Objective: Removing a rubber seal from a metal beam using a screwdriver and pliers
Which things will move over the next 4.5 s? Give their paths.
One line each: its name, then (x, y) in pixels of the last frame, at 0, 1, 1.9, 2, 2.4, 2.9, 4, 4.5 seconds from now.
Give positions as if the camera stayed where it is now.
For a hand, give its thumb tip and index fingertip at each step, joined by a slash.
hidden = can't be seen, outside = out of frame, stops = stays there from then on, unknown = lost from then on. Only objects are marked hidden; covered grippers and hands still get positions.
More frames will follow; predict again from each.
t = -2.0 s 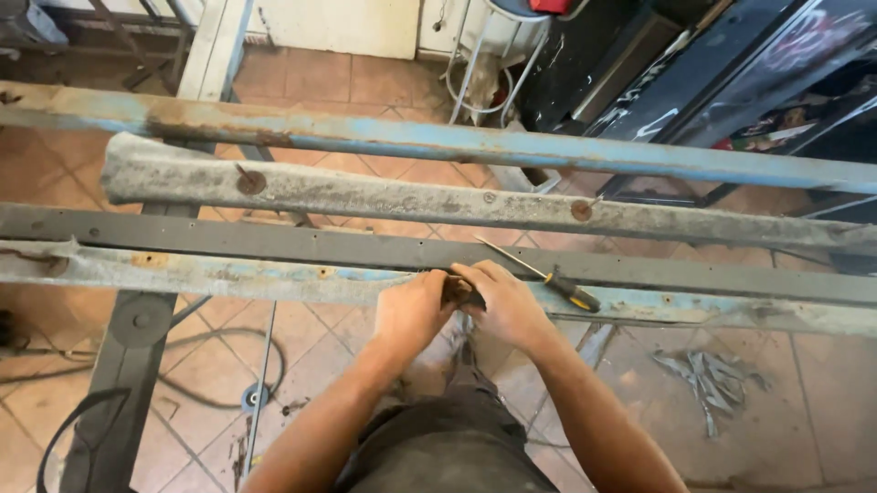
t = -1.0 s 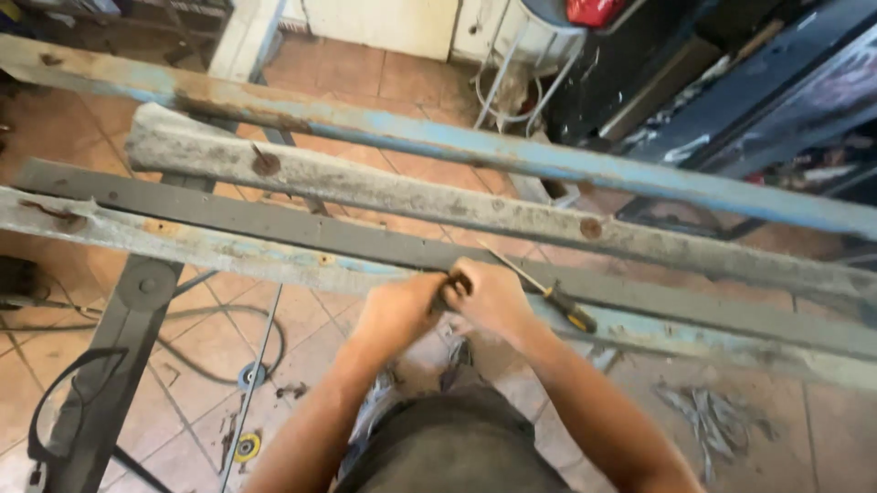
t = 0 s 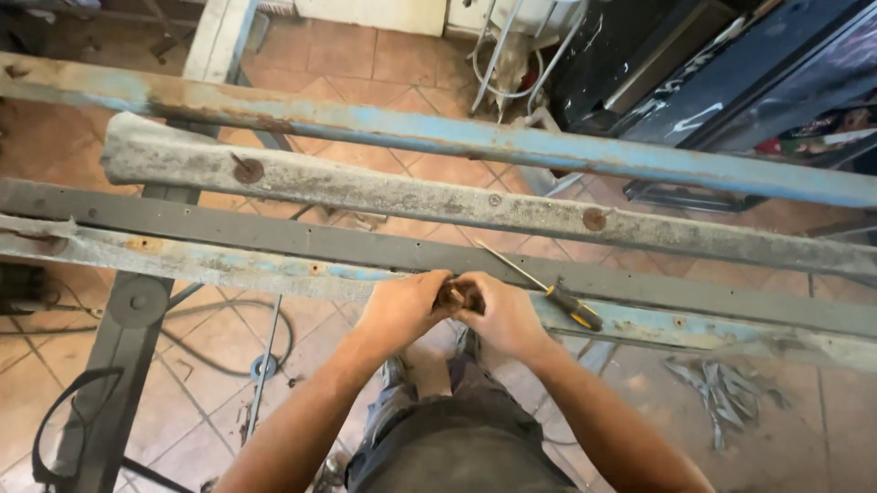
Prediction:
long rusty bolt with round flange: (458, 294) (444, 285) (519, 226) (529, 218) (518, 339) (478, 361) (454, 338) (463, 327)
small rusty washer: hidden hidden hidden hidden (407, 309) (436, 320) hidden hidden
left hand: (448, 313)/(444, 279) (434, 294)/(420, 291) (422, 286)/(418, 301) (430, 296)/(417, 298) (397, 271)/(434, 293) (426, 290)/(463, 300) (426, 291)/(439, 312) (432, 295)/(470, 287)
right hand: (455, 314)/(457, 279) (443, 288)/(452, 285) (517, 283)/(513, 289) (551, 236)/(539, 246) (534, 332)/(514, 312) (498, 357)/(484, 340) (481, 345)/(475, 352) (486, 341)/(483, 345)

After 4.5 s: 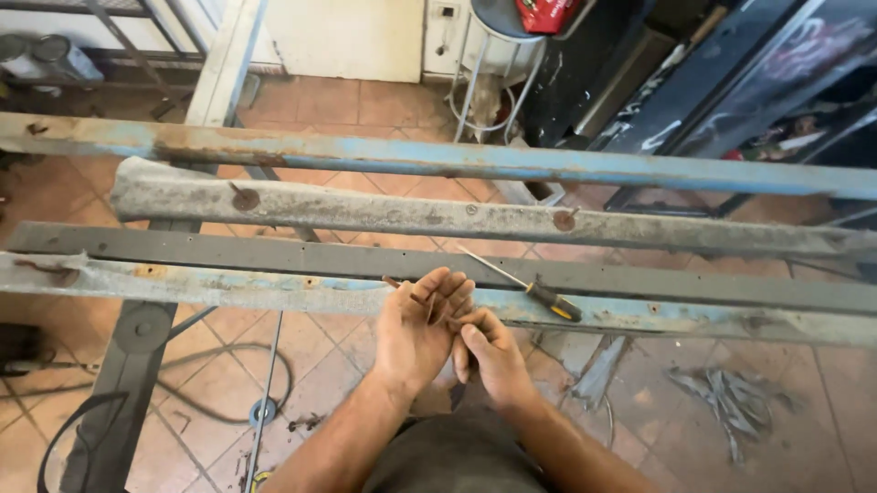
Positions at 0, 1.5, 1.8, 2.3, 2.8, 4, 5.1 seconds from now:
long rusty bolt with round flange: (441, 312) (472, 306) (472, 304) (470, 304) (469, 304) (467, 306) (480, 298)
left hand: (410, 284)/(444, 276) (420, 277)/(419, 281) (421, 278)/(423, 276) (427, 280)/(432, 271) (426, 286)/(429, 275) (437, 298)/(434, 275) (433, 279)/(431, 264)
right hand: (465, 327)/(462, 331) (505, 324)/(501, 323) (501, 321)/(496, 323) (487, 322)/(482, 322) (485, 321)/(471, 320) (479, 315)/(470, 328) (499, 310)/(495, 315)

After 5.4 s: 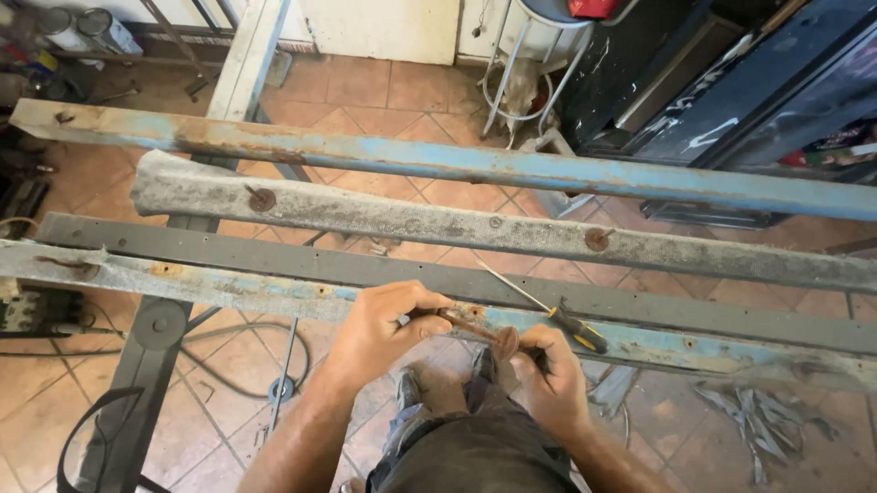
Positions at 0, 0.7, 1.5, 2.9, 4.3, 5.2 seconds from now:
long rusty bolt with round flange: (499, 340) (499, 342) (494, 342) (445, 465) outside outside
left hand: (447, 322)/(449, 307) (452, 328)/(451, 317) (443, 325)/(454, 311) (398, 481)/(372, 464) outside outside
right hand: (517, 353)/(514, 347) (521, 350)/(511, 355) (512, 350)/(502, 355) (474, 472)/(463, 453) outside outside

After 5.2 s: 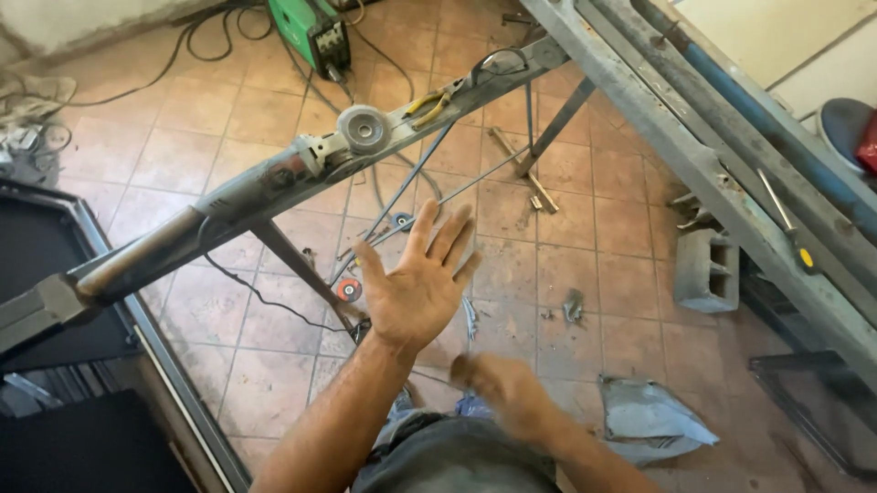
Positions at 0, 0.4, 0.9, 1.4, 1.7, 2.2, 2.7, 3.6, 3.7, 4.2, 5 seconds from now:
screwdriver with black and yellow handle: (791, 229) (791, 229) (791, 229) (791, 229) (791, 229) (791, 229) (791, 229) (791, 229) (791, 229) (808, 243) outside
long rusty bolt with round flange: (459, 371) (447, 378) (470, 352) (452, 323) hidden hidden hidden hidden hidden hidden hidden
left hand: (353, 245)/(436, 200) (344, 258)/(423, 213) (347, 262)/(425, 220) (366, 261)/(385, 244) (397, 255)/(404, 235) (507, 234)/(496, 207) (690, 210)/(679, 188) outside (870, 133)/outside outside outside
right hand: (473, 378)/(461, 383) (454, 378)/(456, 400) (481, 347)/(465, 368) (447, 358)/(451, 328) (424, 346)/(426, 337) (530, 316)/(529, 323) (743, 288)/(741, 296) (794, 211)/(803, 212) (801, 212)/(804, 210) (808, 260)/(834, 249) outside

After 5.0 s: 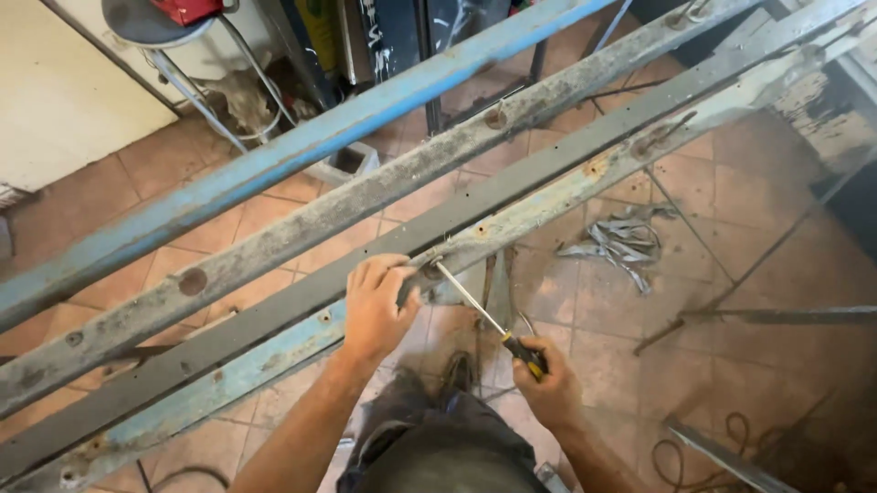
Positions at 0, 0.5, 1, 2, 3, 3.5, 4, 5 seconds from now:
screwdriver with black and yellow handle: (503, 334) (499, 303) (507, 264) (401, 331) (373, 281) (367, 270) (468, 313) (421, 309)
left hand: (414, 289)/(412, 274) (410, 268)/(406, 253) (387, 266)/(370, 234) (366, 268)/(366, 252) (369, 291)/(365, 293) (417, 318)/(393, 279) (409, 300)/(383, 245) (412, 282)/(439, 282)
right hand: (519, 363)/(523, 343) (521, 326)/(520, 311) (565, 238)/(557, 235) (329, 404)/(351, 390) (312, 300)/(287, 264) (309, 282)/(308, 253) (477, 364)/(476, 363) (314, 256)/(286, 222)

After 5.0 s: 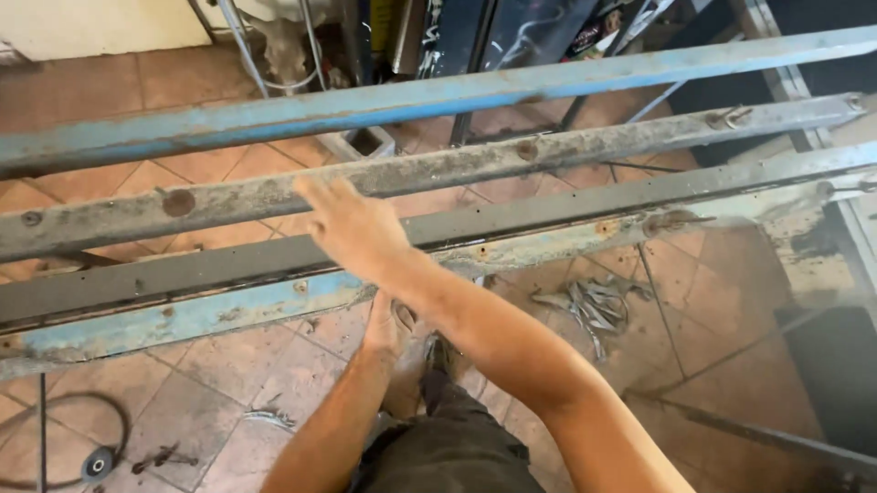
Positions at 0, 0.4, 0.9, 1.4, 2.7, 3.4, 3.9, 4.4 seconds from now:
screwdriver with black and yellow handle: (401, 309) (383, 301) (397, 350) outside outside (442, 335) (453, 326) (451, 324)
yellow-handled pliers: hidden hidden hidden outside outside (368, 413) (398, 305) (412, 289)
left hand: (395, 279)/(420, 288) (405, 281)/(432, 313) (354, 313)/(398, 318) outside/(141, 460) outside (401, 381)/(404, 372) (414, 323)/(423, 312) (412, 312)/(421, 308)
right hand: (313, 222)/(297, 179) (318, 341)/(298, 335) (357, 416)/(363, 423) outside outside (418, 355)/(421, 347) (429, 357)/(443, 353) (427, 348)/(447, 344)

